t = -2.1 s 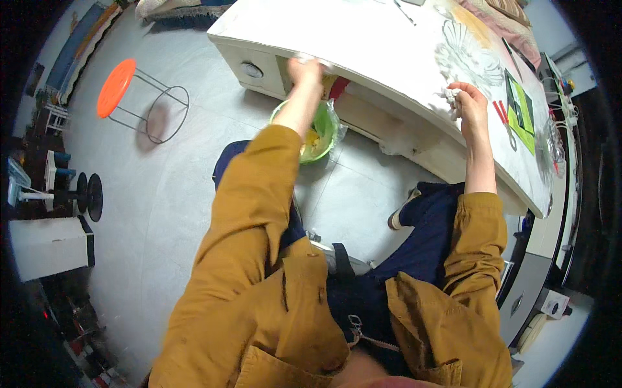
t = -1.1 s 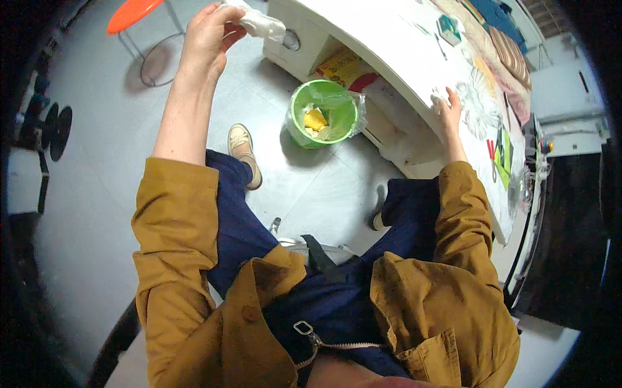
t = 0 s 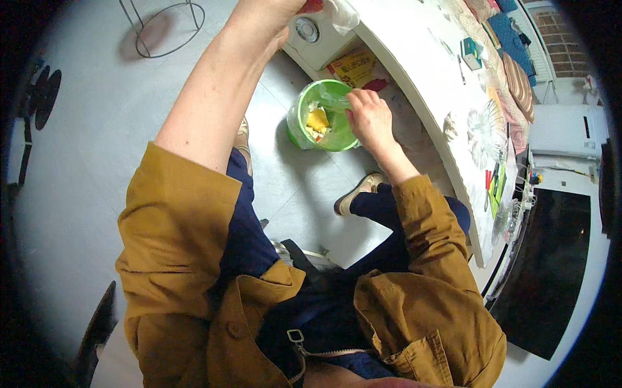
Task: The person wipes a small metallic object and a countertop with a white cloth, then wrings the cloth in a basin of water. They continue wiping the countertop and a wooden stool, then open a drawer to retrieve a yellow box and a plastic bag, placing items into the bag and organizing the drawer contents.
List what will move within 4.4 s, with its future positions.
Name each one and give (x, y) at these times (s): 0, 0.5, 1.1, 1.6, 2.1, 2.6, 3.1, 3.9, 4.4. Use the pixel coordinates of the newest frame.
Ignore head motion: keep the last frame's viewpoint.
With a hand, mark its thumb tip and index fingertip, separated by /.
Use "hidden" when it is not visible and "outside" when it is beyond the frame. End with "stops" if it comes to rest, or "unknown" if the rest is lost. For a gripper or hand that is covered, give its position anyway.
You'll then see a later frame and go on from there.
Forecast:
white wiping cloth: (341, 15) (341, 12) (322, 0) outside (317, 16) (300, 68) (290, 80) (272, 101) (199, 75)
green waste bin with clear liner: (325, 115) (321, 126) (319, 145) stops
yellow and red medicine box: (357, 70) (357, 70) (349, 74) (356, 76) (364, 98) (357, 128) (345, 137) (326, 149) (280, 88)
left hand: outside outside outside outside (316, 6)/outside (334, 64)/(325, 50) (335, 77)/(327, 52) (312, 98)/(306, 90) (232, 44)/(237, 43)
right hand: (351, 112)/(352, 100) (353, 123)/(352, 105) (354, 92)/(355, 95) (364, 89)/(365, 92) (377, 135)/(372, 135) (375, 176)/(376, 159) (372, 179)/(370, 162) (359, 183)/(353, 164) (380, 142)/(377, 136)

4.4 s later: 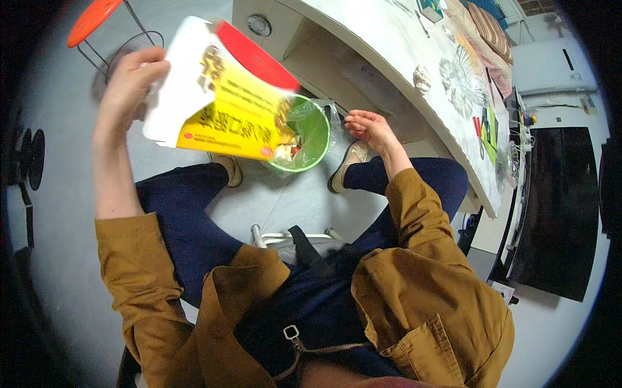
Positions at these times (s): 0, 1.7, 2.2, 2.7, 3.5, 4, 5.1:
white wiping cloth: (146, 105) hidden (142, 41) (100, 80) (83, 113) (87, 108) (86, 93)
green waste bin with clear liner: (299, 135) (299, 135) (299, 135) (299, 135) (299, 135) (299, 135) (247, 129)
yellow and red medicine box: (224, 92) hidden (183, 65) (171, 69) (151, 93) (148, 89) (147, 70)
small white paper scrap: hidden hidden hidden (307, 76) (258, 91) (261, 108) (258, 171)
right hand: (354, 117)/(351, 112) (328, 54)/(334, 52) (299, 40)/(303, 37) (311, 76)/(307, 76) (259, 87)/(261, 87) (265, 108)/(266, 108) (256, 164)/(255, 164)

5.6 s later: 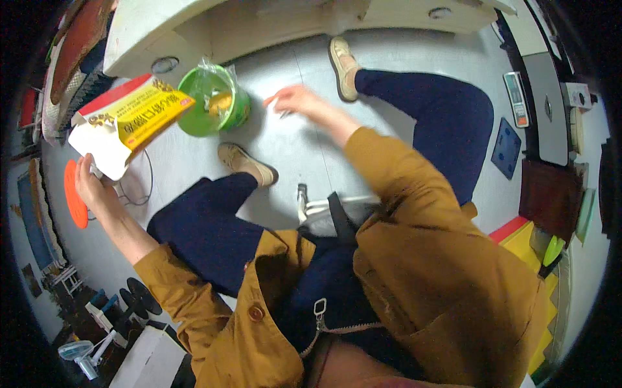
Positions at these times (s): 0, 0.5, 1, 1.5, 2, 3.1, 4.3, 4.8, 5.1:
white wiping cloth: (96, 172) (94, 164) (90, 189) (93, 195) (100, 178) (94, 190) hidden (85, 201) (87, 198)
yellow and red medicine box: (129, 119) (142, 111) (136, 139) (139, 135) (142, 124) (137, 127) (121, 137) (117, 138) (123, 138)
small white paper scrap: (283, 113) (337, 119) (303, 149) hidden hidden (377, 127) hidden (358, 106) (345, 104)
left hand: (87, 156)/(87, 152) (88, 145)/(89, 139) (85, 167)/(88, 158) (85, 174)/(88, 164) (93, 161)/(96, 151) (86, 170)/(87, 162) (81, 198)/(81, 184) (78, 182)/(76, 177) (82, 179)/(81, 172)
right hand: (275, 109)/(265, 105) (334, 124)/(333, 118) (306, 149)/(305, 147) (310, 147)/(310, 146) (354, 14)/(351, 13) (382, 127)/(382, 127) (356, 96)/(356, 95) (357, 106)/(357, 102) (347, 105)/(347, 103)

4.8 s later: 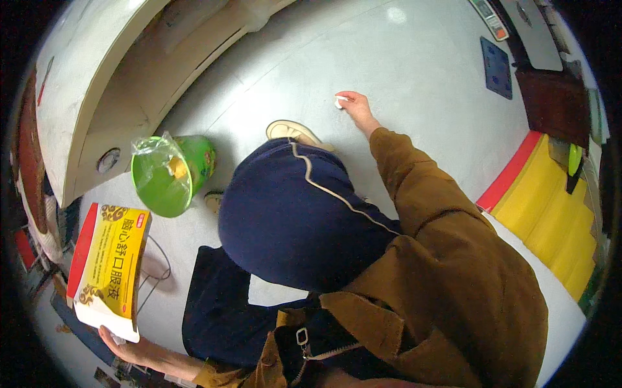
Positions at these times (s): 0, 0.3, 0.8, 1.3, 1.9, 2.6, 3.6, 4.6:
white wiping cloth: (118, 339) (119, 343) (122, 342) (122, 347) (113, 331) (120, 342) (113, 320) (195, 69)
yellow and red medicine box: (109, 268) (113, 272) (114, 271) (114, 272) (119, 277) (119, 274) (74, 273) (70, 151)
small white paper scrap: (340, 101) (324, 104) (300, 77) (275, 51) (261, 69) (243, 94) hidden hidden
left hand: (103, 330)/(99, 321) (105, 334)/(100, 324) (109, 331)/(105, 318) (111, 340)/(106, 326) (114, 346)/(112, 335) (119, 343)/(113, 331) (96, 312)/(93, 306) (115, 58)/(172, 23)
right hand: (338, 101)/(336, 96) (327, 104)/(325, 102) (332, 113)/(332, 113) (272, 50)/(272, 47) (265, 34)/(270, 25) (243, 89)/(240, 89) (221, 125)/(212, 119) (258, 28)/(240, 16)

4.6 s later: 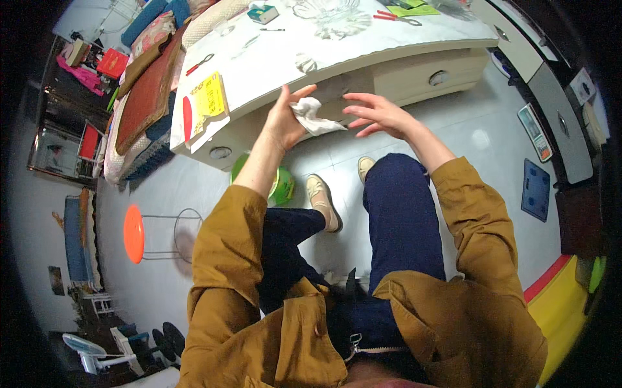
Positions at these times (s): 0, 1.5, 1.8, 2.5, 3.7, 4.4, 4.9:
white wiping cloth: (314, 116) (380, 29) stops
white plastic mailer bag: (332, 90) (332, 90) (324, 99) (323, 101) (358, 121) (350, 122) (341, 92)
pale blue printed pouch: hidden hidden hidden hidden (351, 120) (339, 114) (338, 92)
left hand: (284, 85)/(315, 87) (337, 114)/(342, 108) (339, 108)/(346, 99) (312, 110)/(311, 111) (347, 124)/(325, 98) (321, 118)/(316, 100) (319, 105)/(294, 75)
right hand: (351, 111)/(347, 100) (375, 87)/(369, 80) (364, 112)/(361, 101) (369, 110)/(369, 108) (382, 114)/(375, 111) (378, 102)/(364, 95) (360, 116)/(356, 102)

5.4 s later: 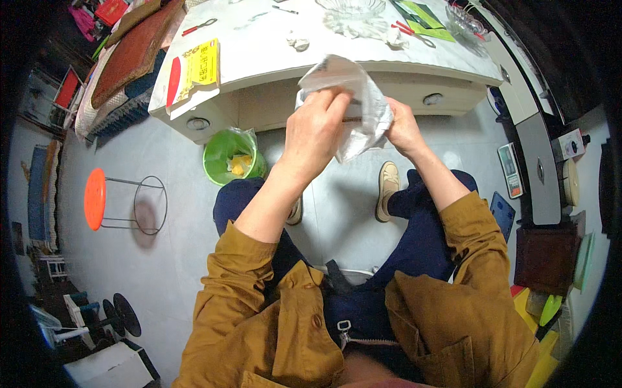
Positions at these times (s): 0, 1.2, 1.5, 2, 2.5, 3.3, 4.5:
white plastic mailer bag: (350, 107) (331, 116) (337, 95) (357, 93) (411, 74) (440, 37) (440, 33)
pale blue printed pouch: hidden hidden hidden hidden (321, 83) (296, 5) outside
left hand: (340, 115)/(346, 104) (304, 96)/(304, 97) (287, 79)/(301, 76) (318, 90)/(325, 88) (313, 80)/(308, 67) (271, 31)/(279, 29) (355, 0)/outside
right hand: (369, 120)/(365, 100) (391, 121)/(394, 76) (401, 101)/(378, 91) (417, 86)/(404, 85) (469, 78)/(461, 77) (478, 78)/(470, 76) (464, 60)/(451, 55)

